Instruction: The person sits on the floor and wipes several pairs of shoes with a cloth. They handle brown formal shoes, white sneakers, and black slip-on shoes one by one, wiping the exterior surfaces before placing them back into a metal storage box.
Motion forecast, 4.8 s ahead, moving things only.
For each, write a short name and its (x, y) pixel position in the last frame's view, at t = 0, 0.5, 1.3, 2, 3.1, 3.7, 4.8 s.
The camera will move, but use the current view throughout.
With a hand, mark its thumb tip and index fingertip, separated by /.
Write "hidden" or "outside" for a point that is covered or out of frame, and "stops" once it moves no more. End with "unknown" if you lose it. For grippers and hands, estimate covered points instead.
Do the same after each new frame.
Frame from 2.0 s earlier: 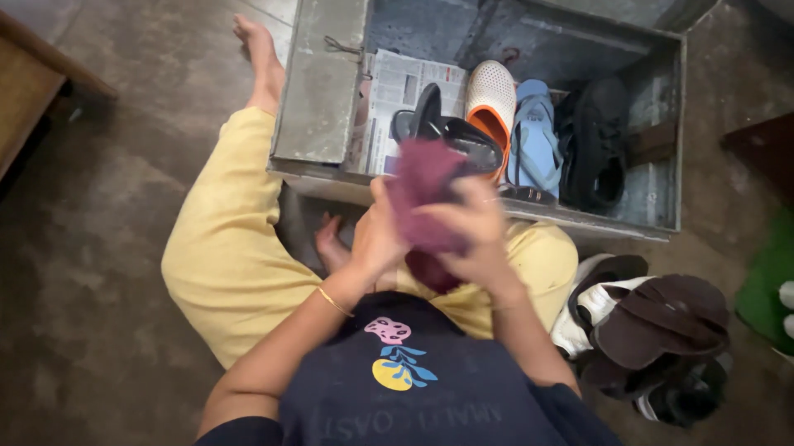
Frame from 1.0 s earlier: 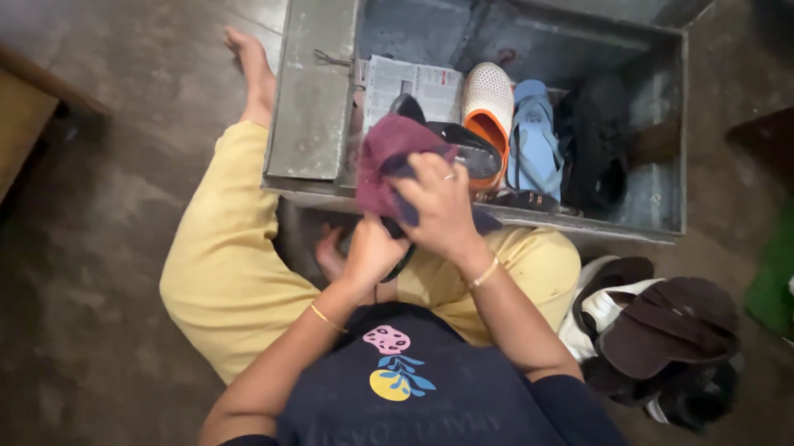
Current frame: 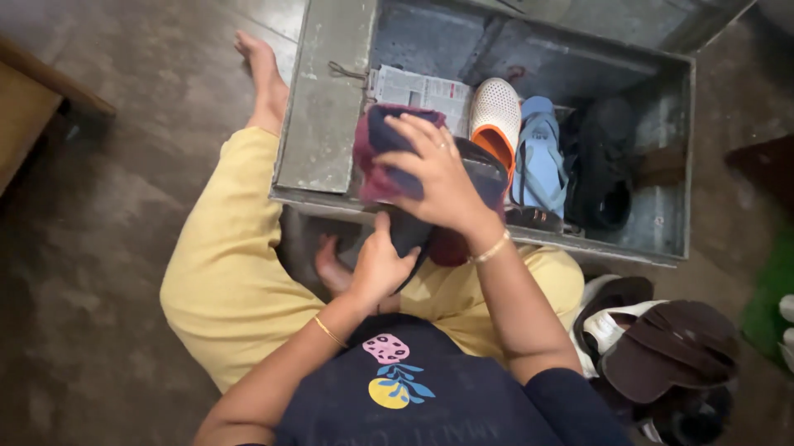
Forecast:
maroon and navy cloth: (395, 151) (441, 163) (407, 252) (414, 201) (478, 320) stops
black thong sandal: (404, 221) (405, 208) (398, 183) (381, 220) (491, 201) (737, 363) (665, 292)
left hand: (416, 247)/(389, 217) (416, 245)/(395, 215) (356, 198)/(408, 223) (358, 208)/(371, 206) (494, 253)/(495, 213) (651, 385)/(677, 357) (470, 198)/(460, 178)
right hand: (391, 198)/(381, 162) (430, 173)/(447, 151) (407, 283)/(400, 252) (392, 144)/(400, 121) (532, 266)/(573, 234) (751, 392)/(768, 370) (450, 197)/(450, 187)

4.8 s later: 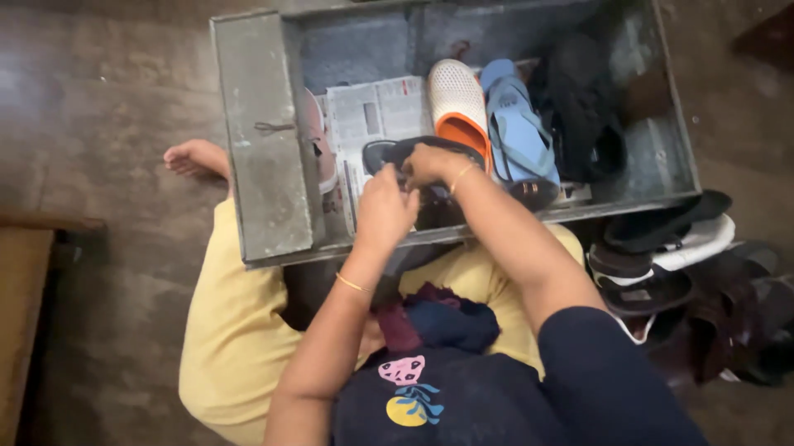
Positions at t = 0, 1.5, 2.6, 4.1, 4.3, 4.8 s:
maroon and navy cloth: (437, 322) (387, 320) (443, 185) (319, 246) (314, 318) (370, 224)
black thong sandal with silver stripes: (422, 159) (305, 198) (333, 216) (307, 178) (271, 187) (344, 192)
left hand: (414, 192)/(396, 176) (290, 208)/(319, 171) (295, 204)/(346, 191) (288, 214)/(322, 189) (227, 208)/(286, 182) (325, 224)/(304, 168)
right hand: (410, 190)/(409, 179) (416, 324)/(396, 286) (464, 174)/(462, 136) (339, 259)/(332, 211) (342, 330)/(316, 285) (349, 236)/(357, 210)

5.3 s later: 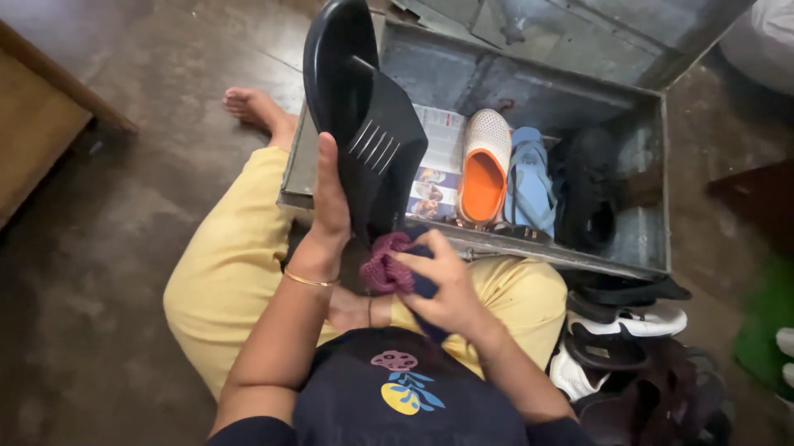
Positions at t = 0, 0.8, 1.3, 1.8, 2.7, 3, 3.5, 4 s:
maroon and navy cloth: (399, 270) (493, 187) (466, 230) (454, 239) (501, 156) (432, 165) (517, 145) (499, 153)
black thong sandal with silver stripes: (366, 130) (406, 176) (409, 195) (403, 198) (429, 224) (420, 252) (418, 208) (411, 193)
left hand: (322, 134)/(382, 127) (363, 152)/(414, 166) (382, 163)/(416, 170) (380, 165)/(419, 180) (404, 190)/(440, 202) (405, 196)/(431, 194) (382, 177)/(432, 189) (377, 165)/(419, 169)
right hand: (400, 293)/(397, 252) (483, 182)/(498, 150) (447, 215)/(437, 186) (441, 216)/(435, 193) (519, 132)/(521, 121) (432, 188)/(437, 151) (547, 130)/(553, 115) (505, 144)/(525, 120)

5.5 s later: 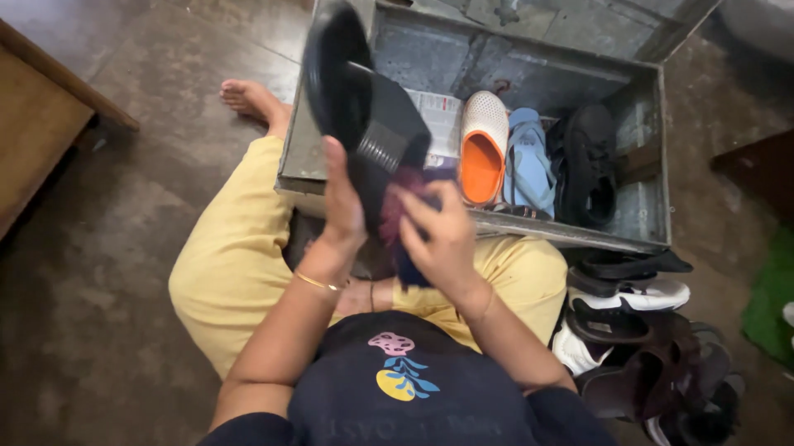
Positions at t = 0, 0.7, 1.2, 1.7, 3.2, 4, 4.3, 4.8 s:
maroon and navy cloth: (412, 217) (416, 238) (377, 259) (402, 206) (379, 296) (465, 213) (425, 194) (505, 148)
black thong sandal with silver stripes: (368, 130) (388, 146) (353, 141) (370, 141) (346, 159) (374, 179) (385, 194) (426, 216)
left hand: (325, 143)/(396, 158) (355, 169)/(366, 150) (308, 145)/(359, 135) (329, 144)/(413, 167) (315, 150)/(348, 135) (346, 153)/(380, 160) (361, 163)/(385, 181) (409, 180)/(427, 167)
right hand: (403, 224)/(396, 193) (409, 214)/(407, 189) (378, 264)/(371, 238) (399, 237)/(400, 190) (411, 325)/(387, 294) (468, 236)/(470, 208) (420, 232)/(431, 187) (463, 186)/(488, 146)

